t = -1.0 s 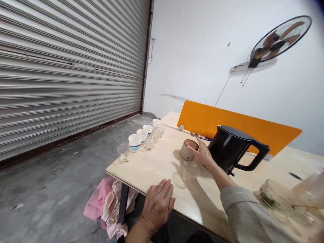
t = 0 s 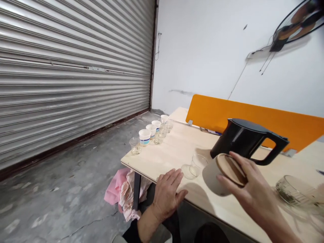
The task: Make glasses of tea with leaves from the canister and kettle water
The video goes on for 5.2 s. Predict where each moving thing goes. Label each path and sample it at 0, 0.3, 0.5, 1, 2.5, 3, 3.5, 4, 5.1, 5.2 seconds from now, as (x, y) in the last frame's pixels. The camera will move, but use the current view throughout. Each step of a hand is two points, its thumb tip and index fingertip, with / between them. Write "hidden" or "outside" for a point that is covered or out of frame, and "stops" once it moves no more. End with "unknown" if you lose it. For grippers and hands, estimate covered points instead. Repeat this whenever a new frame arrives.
beige ceramic tea canister: (219, 178) (202, 195) (202, 192) (199, 191) (205, 193) stops
round wooden lid: (231, 169) (209, 188) (206, 186) (206, 186) (253, 201) stops
long gold spoon: outside outside outside outside hidden (283, 210) (231, 200) (236, 192) (233, 187) (233, 187)
left hand: (188, 192)/(185, 174) (207, 215)/(194, 174) (209, 208)/(196, 170) (208, 204)/(197, 172) (210, 209)/(197, 173) stops
right hand: (219, 173)/(229, 152) (201, 192)/(207, 172) (197, 192)/(205, 172) (201, 185)/(205, 169) unknown

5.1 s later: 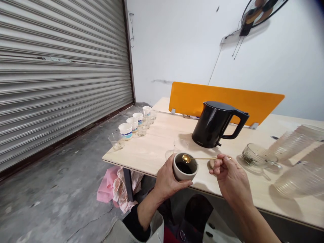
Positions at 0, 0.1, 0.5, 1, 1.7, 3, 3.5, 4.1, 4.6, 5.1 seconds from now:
beige ceramic tea canister: (185, 168) (185, 168) (185, 168) (185, 168) (185, 168) (184, 169) (185, 169) (180, 170) (180, 170) (164, 131)
round wooden lid: (218, 165) (218, 165) (218, 165) (218, 165) (218, 165) (218, 165) (220, 165) (180, 166) (186, 167) (166, 122)
long gold spoon: (205, 159) (204, 159) (202, 162) (203, 159) (195, 144) (268, 159) stops
left hand: (191, 182)/(178, 154) (191, 182)/(178, 154) (191, 182)/(177, 154) (191, 182)/(178, 154) (191, 183)/(179, 154) (189, 181)/(177, 155) (190, 183)/(178, 155) (187, 179)/(177, 154) (190, 182)/(178, 155) (170, 135)/(158, 123)
right hand: (223, 156)/(220, 157) (223, 156)/(220, 157) (220, 156)/(216, 158) (218, 157)/(216, 158) (204, 145)/(200, 144) (271, 160)/(280, 157) (212, 165)/(215, 155) (178, 168)/(177, 150) (185, 172)/(185, 149) (216, 169)/(210, 164)

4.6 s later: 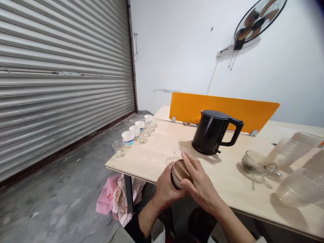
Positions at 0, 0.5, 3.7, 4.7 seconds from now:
beige ceramic tea canister: (179, 177) (162, 139) (177, 140) (177, 140)
round wooden lid: (181, 171) (165, 130) (179, 133) (179, 133)
black electric kettle: (211, 132) (211, 132) (229, 164) hidden
left hand: (188, 188)/(177, 161) (169, 142)/(158, 131) (213, 172)/(215, 163) (205, 168)/(212, 161)
right hand: (183, 178)/(183, 155) (215, 176)/(209, 172) (218, 130)/(233, 135) unknown

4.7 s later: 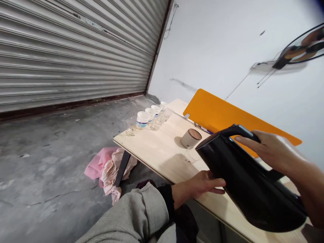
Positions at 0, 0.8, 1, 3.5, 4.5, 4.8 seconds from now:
black electric kettle: hidden (243, 176) (242, 175) (230, 149) stops
left hand: (228, 184)/(230, 177) (226, 180)/(229, 177) (226, 180)/(228, 176) (223, 191)/(223, 185) (181, 163)/(176, 150) (182, 163)/(177, 150)

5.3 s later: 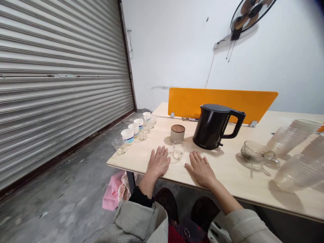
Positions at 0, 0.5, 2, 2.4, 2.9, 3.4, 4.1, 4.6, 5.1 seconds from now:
long gold spoon: (262, 155) (262, 155) (262, 155) (262, 155) (262, 155) (262, 155) (262, 155) (267, 154) (269, 150)

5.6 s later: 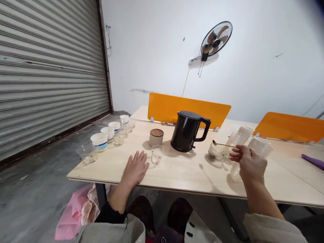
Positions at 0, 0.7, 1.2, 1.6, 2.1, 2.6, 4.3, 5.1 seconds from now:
long gold spoon: (227, 145) (167, 148) (163, 150) (164, 146) (165, 147) (163, 151) (221, 152) (219, 151)
left hand: (147, 164)/(147, 154) (161, 160)/(153, 142) (161, 159)/(156, 146) (160, 159)/(157, 147) (161, 159)/(157, 148) (161, 160)/(157, 147) (145, 153)/(142, 149) (144, 161)/(145, 154)
right hand: (240, 144)/(236, 147) (175, 141)/(175, 144) (167, 140)/(166, 146) (171, 139)/(168, 143) (173, 139)/(171, 143) (170, 142)/(167, 147) (222, 147)/(220, 151) (164, 168)/(168, 156)

